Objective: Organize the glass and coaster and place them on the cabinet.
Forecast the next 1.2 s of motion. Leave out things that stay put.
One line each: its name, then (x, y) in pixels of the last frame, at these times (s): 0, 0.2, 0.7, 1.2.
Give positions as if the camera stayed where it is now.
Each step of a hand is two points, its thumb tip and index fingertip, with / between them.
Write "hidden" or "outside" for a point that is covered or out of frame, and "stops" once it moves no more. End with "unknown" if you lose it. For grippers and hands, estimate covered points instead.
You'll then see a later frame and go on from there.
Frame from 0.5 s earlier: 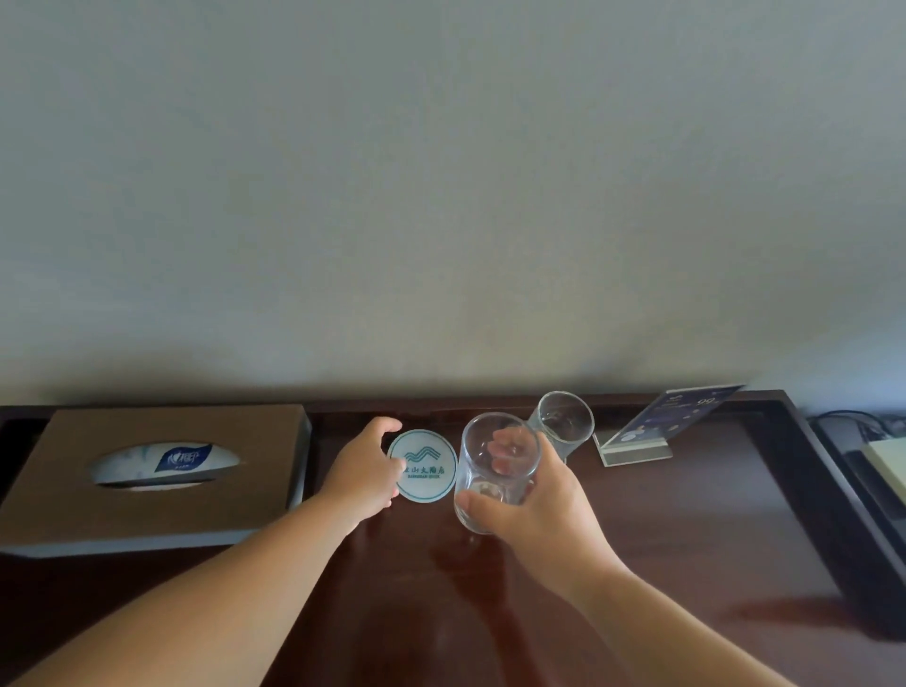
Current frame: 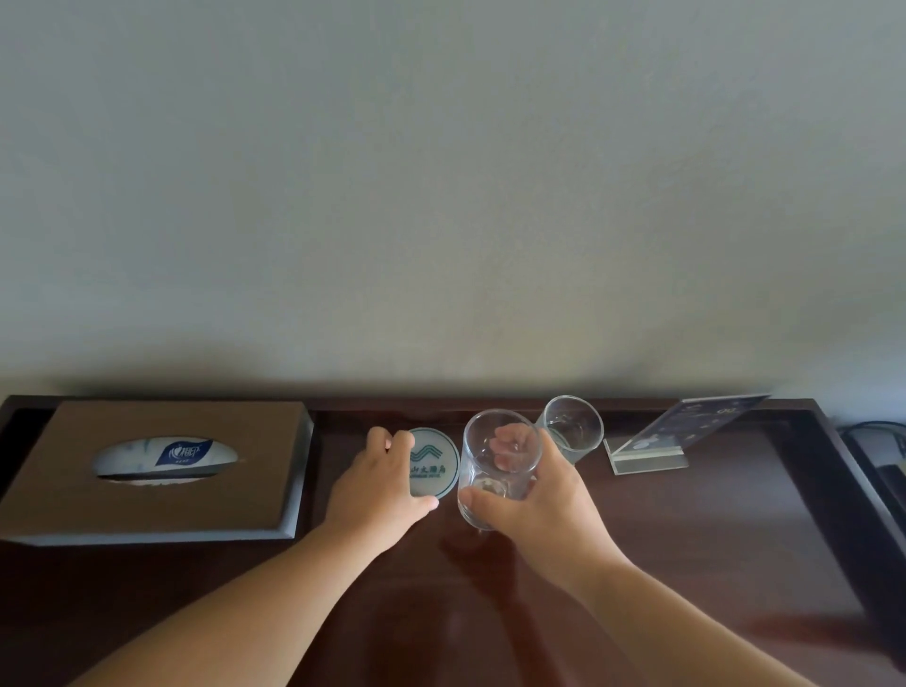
clear drinking glass: (498, 467) (498, 463) (459, 436) (434, 422)
left hand: (438, 495)/(409, 446) (443, 488)/(412, 447) (387, 452)/(383, 417) (382, 441)/(381, 406)
right hand: (460, 498)/(489, 439) (462, 496)/(487, 437) (426, 461)/(457, 403) (404, 449)/(434, 394)

